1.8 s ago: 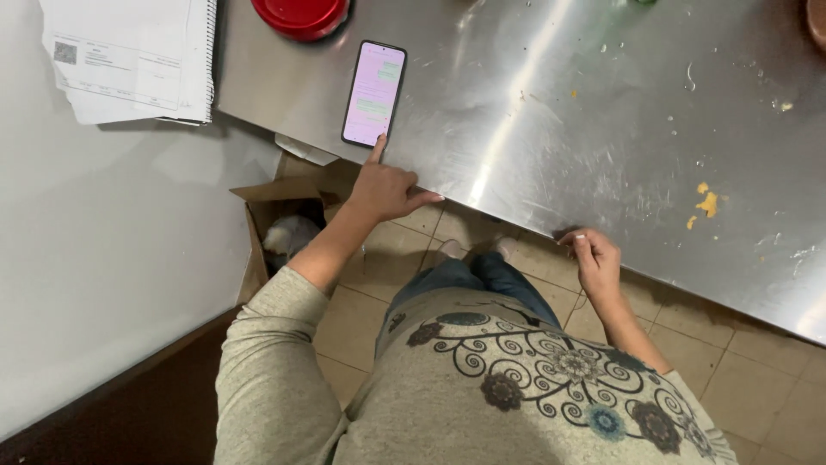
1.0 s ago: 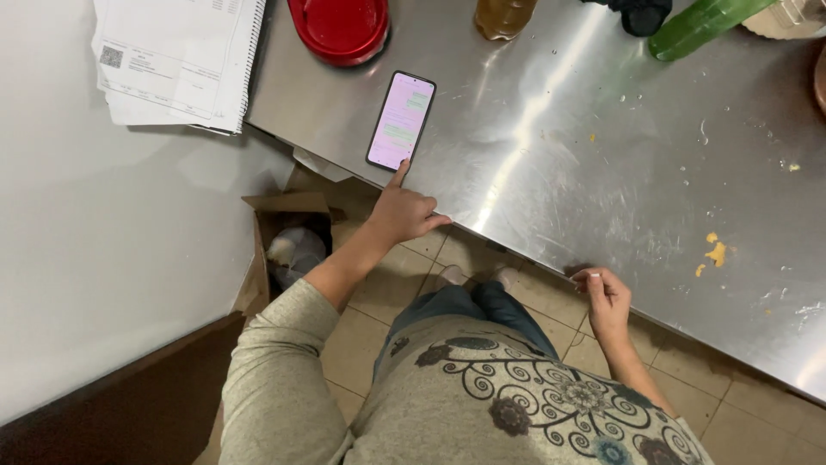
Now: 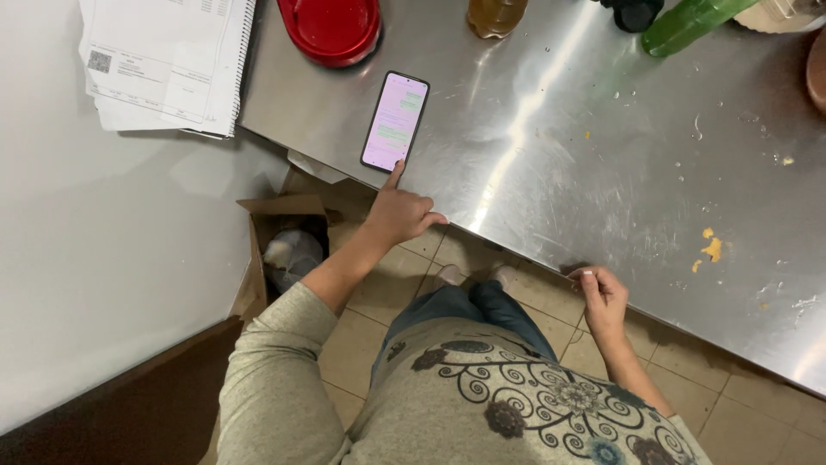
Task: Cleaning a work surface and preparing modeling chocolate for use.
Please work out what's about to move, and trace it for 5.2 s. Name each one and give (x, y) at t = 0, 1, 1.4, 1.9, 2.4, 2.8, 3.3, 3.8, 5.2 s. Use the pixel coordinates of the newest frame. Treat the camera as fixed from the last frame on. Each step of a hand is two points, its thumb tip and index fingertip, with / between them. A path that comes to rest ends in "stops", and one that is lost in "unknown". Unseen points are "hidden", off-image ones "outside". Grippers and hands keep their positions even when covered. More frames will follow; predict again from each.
right hand: (585, 273)/(575, 276) (586, 270)/(575, 273) (564, 279)/(574, 260) (532, 297)/(559, 259) (516, 305)/(555, 254) (557, 289)/(574, 268) (753, 271)/(733, 277) (675, 272)/(687, 260) (647, 284)/(582, 285)

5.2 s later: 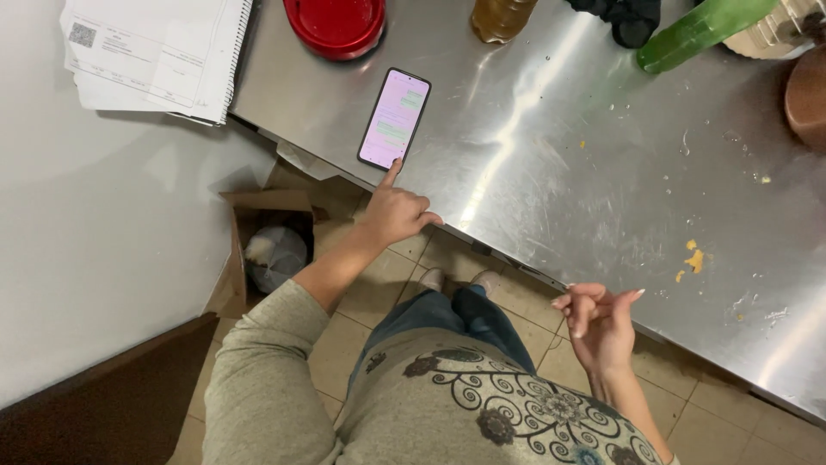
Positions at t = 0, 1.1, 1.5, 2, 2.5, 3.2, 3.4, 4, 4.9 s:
left hand: (441, 222)/(413, 218) (442, 223)/(415, 217) (440, 220)/(413, 215) (440, 220)/(412, 215) (439, 217)/(411, 210) (435, 237)/(410, 243) (467, 241)/(446, 243) (516, 267)/(503, 261) (545, 280)/(533, 275)
right hand: (634, 293)/(572, 290) (576, 288)/(568, 277) (557, 292)/(549, 283) (486, 327)/(482, 317) (476, 336)/(471, 318) (500, 318)/(500, 298) (501, 308)/(501, 291) (776, 412)/(773, 407) (820, 409)/outside

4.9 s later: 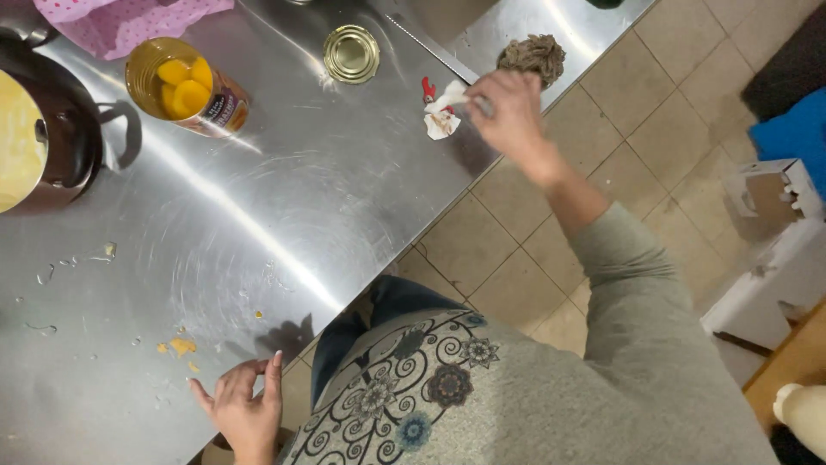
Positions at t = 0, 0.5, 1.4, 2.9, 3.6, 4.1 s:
crumpled white paper: (444, 114) (419, 139) outside hidden hidden hidden
left hand: (274, 359)/(268, 369) (293, 367)/(283, 377) outside outside outside/(67, 457) outside
right hand: (468, 104)/(470, 97) (440, 140)/(442, 128) (242, 436)/(210, 430) outside outside (147, 393)/(136, 384)

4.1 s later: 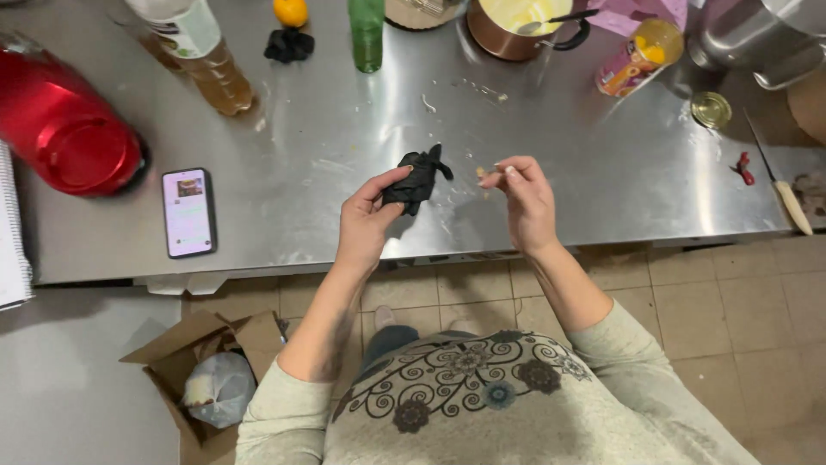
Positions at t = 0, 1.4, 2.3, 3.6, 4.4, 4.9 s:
black disposable glove: (414, 181) (554, 236) (575, 246) (593, 363) (645, 391) (615, 400)
left hand: (399, 206)/(405, 171) (560, 213)/(541, 221) (566, 219)/(546, 237) (681, 276)/(708, 259) (725, 312)/(735, 321) (666, 375)/(637, 331)
right hand: (513, 174)/(505, 165) (586, 207)/(580, 205) (624, 183)/(594, 216) (625, 372)/(594, 355) (646, 415)/(589, 403) (555, 405)/(502, 377)

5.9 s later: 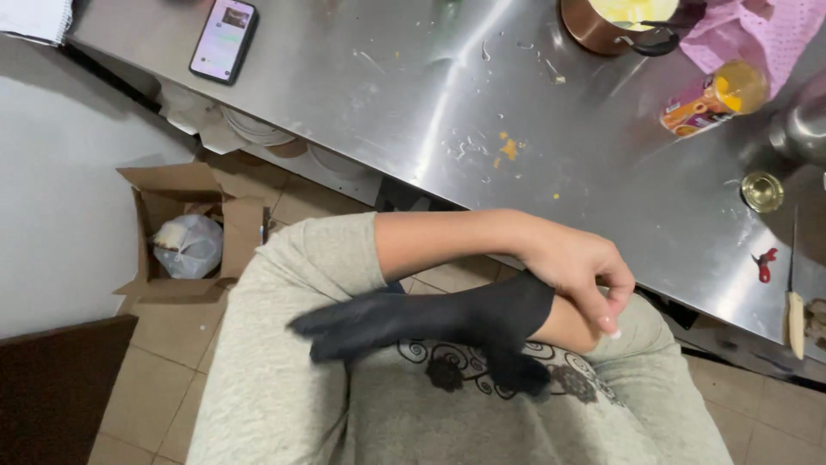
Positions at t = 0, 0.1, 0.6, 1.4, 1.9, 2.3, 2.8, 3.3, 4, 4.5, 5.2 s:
black disposable glove: (445, 323) (461, 294) (587, 242) (455, 217) (455, 164) (500, 128) (555, 165) (606, 205) (604, 224) (572, 224) (548, 223)
black disposable glove: hidden hidden outside outside outside (429, 57) (497, 95) (563, 173) (575, 209) (531, 230) (524, 237)
left hand: (600, 351)/(589, 335) (613, 312)/(600, 308) (457, 178)/(453, 184) outside (355, 13)/(359, 16) (399, 111)/(403, 110) (491, 100)/(483, 96) (537, 177)/(523, 164) (525, 197)/(515, 194) (495, 209)/(494, 227) (475, 232)/(471, 214)
right hand: (472, 316)/(442, 224) (492, 299)/(464, 200) (628, 195)/(570, 221) (436, 187)/(435, 172) (426, 134)/(428, 116) (470, 82)/(463, 79) (517, 114)/(511, 117) (542, 174)/(548, 172) (558, 194)/(554, 200) (521, 195)/(524, 206) (482, 196)/(488, 204)

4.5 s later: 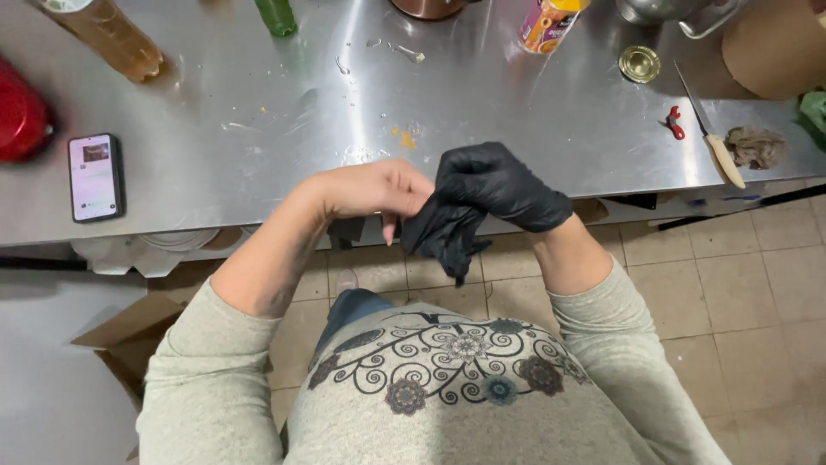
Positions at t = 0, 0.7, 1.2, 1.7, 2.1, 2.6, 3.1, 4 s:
black disposable glove: (506, 186) (478, 201) (500, 174) (435, 179) (505, 286) (468, 219) (510, 216) (526, 226)
black disposable glove: (445, 232) (434, 250) (494, 260) (506, 250) (591, 388) (576, 308) (669, 336) (497, 150)
left hand: (427, 208)/(435, 223) (421, 236)/(411, 220) (444, 264)/(452, 253) (477, 243)/(582, 200) (529, 309)/(579, 286) (631, 363)/(661, 327) (726, 459)/(806, 388) (553, 101)/(562, 59)
right hand: (446, 181)/(456, 188) (403, 207)/(416, 208) (480, 149)/(454, 195) (409, 204)/(422, 215) (453, 393)/(418, 355) (414, 270)/(429, 264) (501, 283)/(481, 269) (451, 216)/(445, 189)

